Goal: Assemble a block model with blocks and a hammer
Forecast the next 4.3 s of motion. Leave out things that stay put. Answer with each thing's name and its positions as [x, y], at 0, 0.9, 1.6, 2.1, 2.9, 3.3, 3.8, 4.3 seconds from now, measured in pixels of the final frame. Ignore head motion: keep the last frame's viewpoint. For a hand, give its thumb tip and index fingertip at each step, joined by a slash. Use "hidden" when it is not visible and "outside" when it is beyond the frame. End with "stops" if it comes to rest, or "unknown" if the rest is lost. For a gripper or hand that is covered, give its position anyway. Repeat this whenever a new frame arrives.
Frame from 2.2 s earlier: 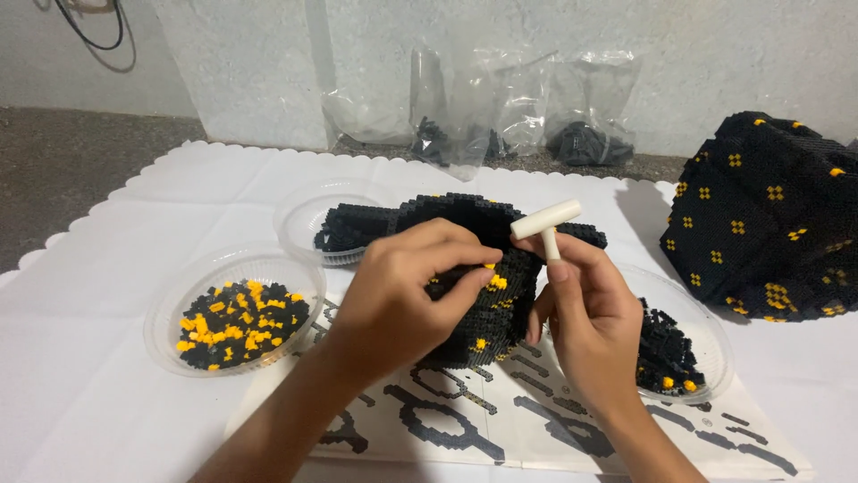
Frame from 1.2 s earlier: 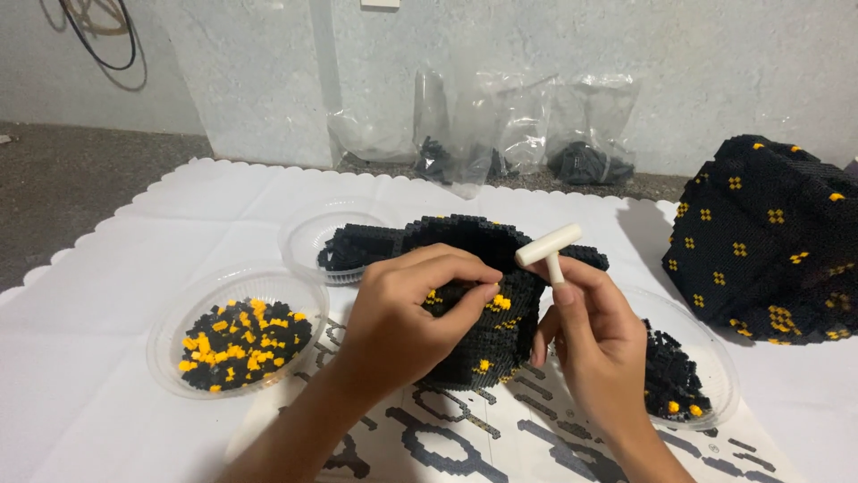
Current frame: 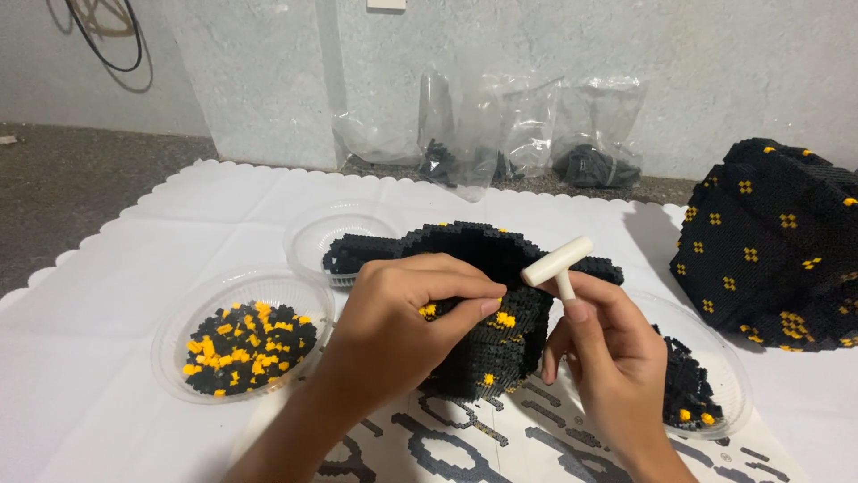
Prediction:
small white hammer: [558, 266] [578, 259] [572, 269] [537, 290] [572, 296] [601, 284] [586, 317] [588, 326]
hollow black and yellow block model with arms: [477, 314] [475, 314] [469, 315] [467, 321] [466, 324] [466, 323] [460, 331] [461, 330]
left hand: [497, 299]/[502, 289] [254, 342]/[284, 336] [196, 251]/[237, 234] [466, 306]/[486, 287] [465, 311]/[490, 303] [484, 320]/[490, 308] [495, 363]/[485, 364] [488, 369]/[478, 380]
right hand: [575, 303]/[555, 277] [590, 296]/[568, 274] [589, 302]/[561, 291] [537, 330]/[549, 287] [531, 321]/[527, 301] [550, 318]/[547, 280] [541, 345]/[549, 331] [541, 349]/[548, 337]

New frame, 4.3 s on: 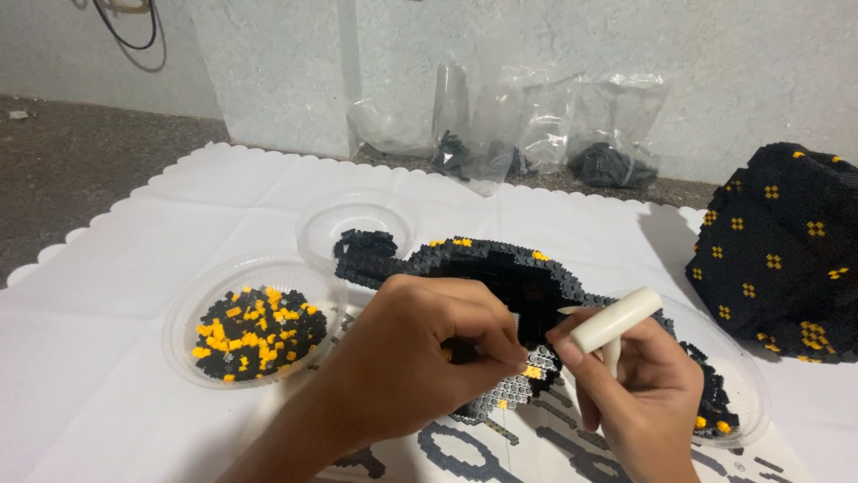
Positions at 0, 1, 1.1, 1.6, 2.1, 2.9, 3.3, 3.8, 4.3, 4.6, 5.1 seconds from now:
small white hammer: [615, 323] [607, 318] [606, 318] [607, 316] [608, 316] [607, 315] [605, 315] [605, 314] [606, 310] [606, 307] [611, 296]
left hand: [518, 361]/[511, 371] [510, 360]/[514, 369] [510, 360]/[513, 372] [515, 362]/[510, 370] [511, 358]/[511, 366] [512, 356]/[512, 370] [513, 358]/[515, 369] [510, 359]/[514, 368] [511, 351]/[507, 366] [522, 350]/[517, 364] [527, 361]/[528, 351]
right hand: [565, 345]/[573, 332] [563, 347]/[574, 334] [563, 347]/[573, 335] [564, 347]/[576, 334] [565, 346]/[575, 335] [561, 346]/[573, 330] [561, 345]/[571, 331] [558, 345]/[574, 328] [561, 343]/[573, 325] [566, 339]/[575, 329] [577, 331]/[585, 319]

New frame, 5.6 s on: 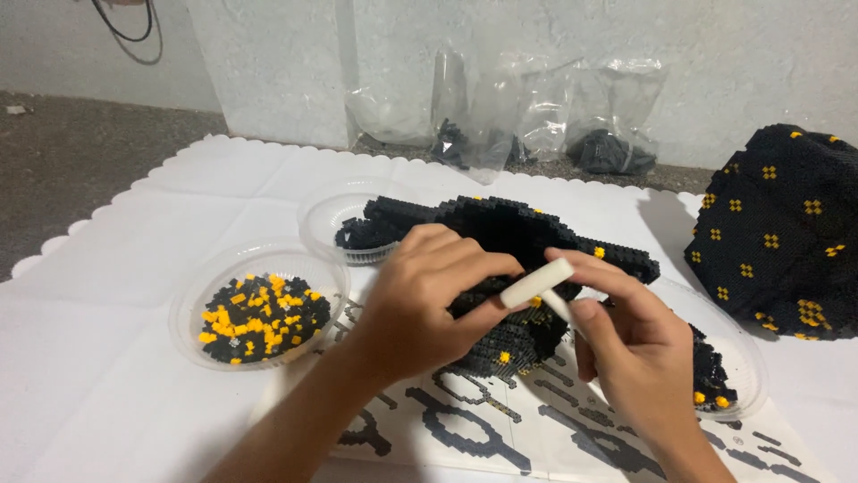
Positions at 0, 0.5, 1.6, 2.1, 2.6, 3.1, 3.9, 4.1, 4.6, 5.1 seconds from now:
small white hammer: [542, 287] [570, 256] [611, 218] [611, 201] [568, 244] [564, 254] [609, 213] [619, 215] [596, 229] [661, 190]
hollow black and yellow block model with arms: [499, 288] [494, 285] [502, 302] [502, 303] [505, 305] [505, 309] [507, 307] [507, 306] [505, 309] [499, 314]
left hand: [518, 293]/[518, 274] [516, 308]/[516, 246] [536, 315]/[520, 268] [536, 314]/[519, 268] [540, 318]/[518, 274] [544, 324]/[532, 269] [542, 319]/[531, 259] [542, 319]/[529, 259] [549, 324]/[532, 259] [405, 201]/[406, 176]
right hand: [580, 300]/[565, 277] [610, 280]/[592, 269] [658, 267]/[630, 236] [655, 252]/[636, 210] [639, 289]/[615, 277] [620, 303]/[591, 264] [656, 272]/[644, 234] [660, 272]/[648, 226] [658, 279]/[641, 275] [666, 248]/[655, 228]

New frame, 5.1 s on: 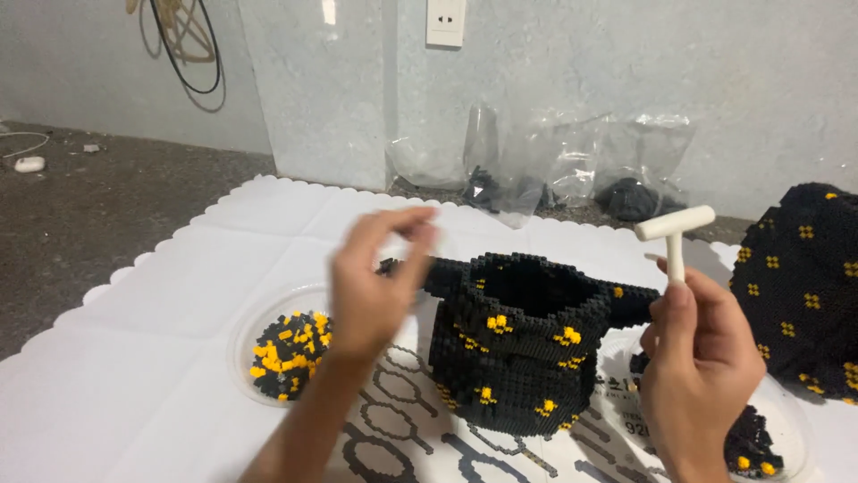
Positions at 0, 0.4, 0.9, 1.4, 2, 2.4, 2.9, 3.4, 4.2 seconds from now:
small white hammer: [674, 231] [695, 245] [612, 250] [591, 281] [591, 290] [584, 287] [559, 287] [603, 261] [614, 268]
left hand: [431, 235]/[433, 212] [442, 251]/[449, 251] [449, 267]/[447, 267] [448, 265]/[446, 266] [448, 265]/[447, 267] [447, 265]/[447, 266] [447, 263]/[446, 267] [448, 263]/[447, 267] [338, 305]/[303, 298]
right hand: [680, 286]/[670, 267] [690, 290]/[671, 285] [641, 296]/[636, 270] [632, 317]/[623, 292] [636, 331]/[633, 318] [625, 328]/[625, 311] [592, 336]/[592, 305] [627, 310]/[614, 306] [629, 312]/[615, 306]

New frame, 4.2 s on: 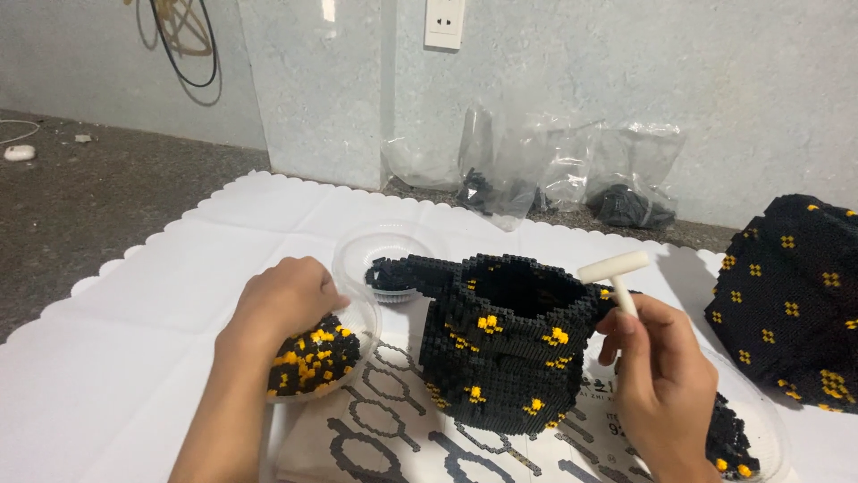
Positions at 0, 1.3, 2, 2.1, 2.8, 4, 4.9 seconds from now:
small white hammer: [614, 274] [706, 265] [706, 265] [709, 263] [645, 286] [653, 286] [653, 293]
small black block: hidden hidden hidden hidden hidden [472, 249] [508, 284]
left hand: [340, 304]/[307, 295] [418, 306]/[396, 294] [409, 299]/[400, 302] [407, 299]/[386, 299] [502, 288]/[525, 275] [466, 258]/[469, 237] [508, 296]/[519, 280]
right hand: [628, 317]/[615, 311] [691, 289]/[658, 327] [688, 290]/[667, 320] [692, 289]/[668, 317] [575, 339]/[593, 319] [573, 359]/[635, 356] [568, 367]/[620, 363]

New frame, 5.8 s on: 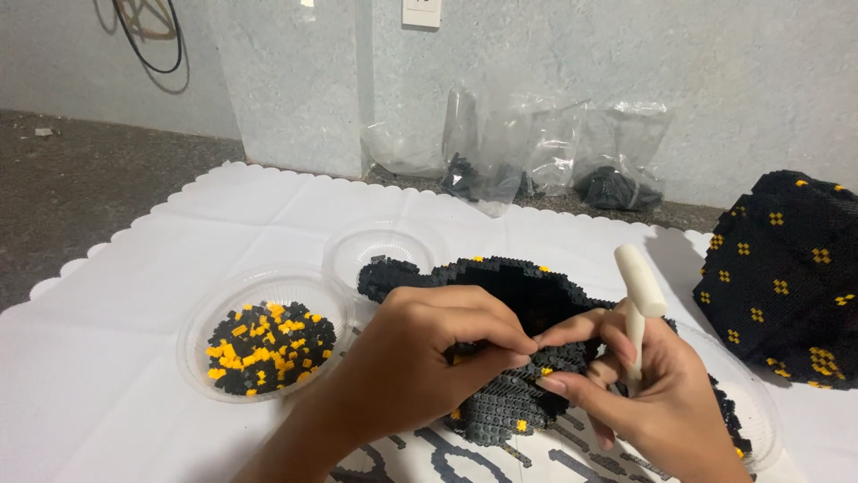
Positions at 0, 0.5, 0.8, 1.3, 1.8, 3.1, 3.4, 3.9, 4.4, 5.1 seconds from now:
small white hammer: [639, 288] [637, 290] [636, 291] [635, 290] [633, 290] [634, 289] [633, 289] [632, 288] [636, 269] [579, 277]
hollow black and yellow block model with arms: [499, 349] [499, 348] [498, 348] [499, 348] [498, 347] [498, 345] [498, 345] [496, 345] [511, 332] [506, 331]
left hand: [527, 355]/[529, 358] [525, 357]/[525, 362] [522, 358]/[525, 365] [524, 358]/[521, 367] [524, 355]/[519, 367] [517, 354]/[523, 364] [521, 355]/[523, 364] [507, 350]/[525, 363] [533, 340]/[522, 300] [533, 334]/[530, 284]
right hand: [551, 375]/[619, 365] [550, 378]/[595, 360] [548, 381]/[608, 365] [549, 380]/[607, 366] [547, 378]/[616, 369] [548, 376]/[603, 366] [548, 376]/[614, 369] [548, 375]/[617, 365] [552, 341]/[610, 335] [622, 331]/[616, 276]

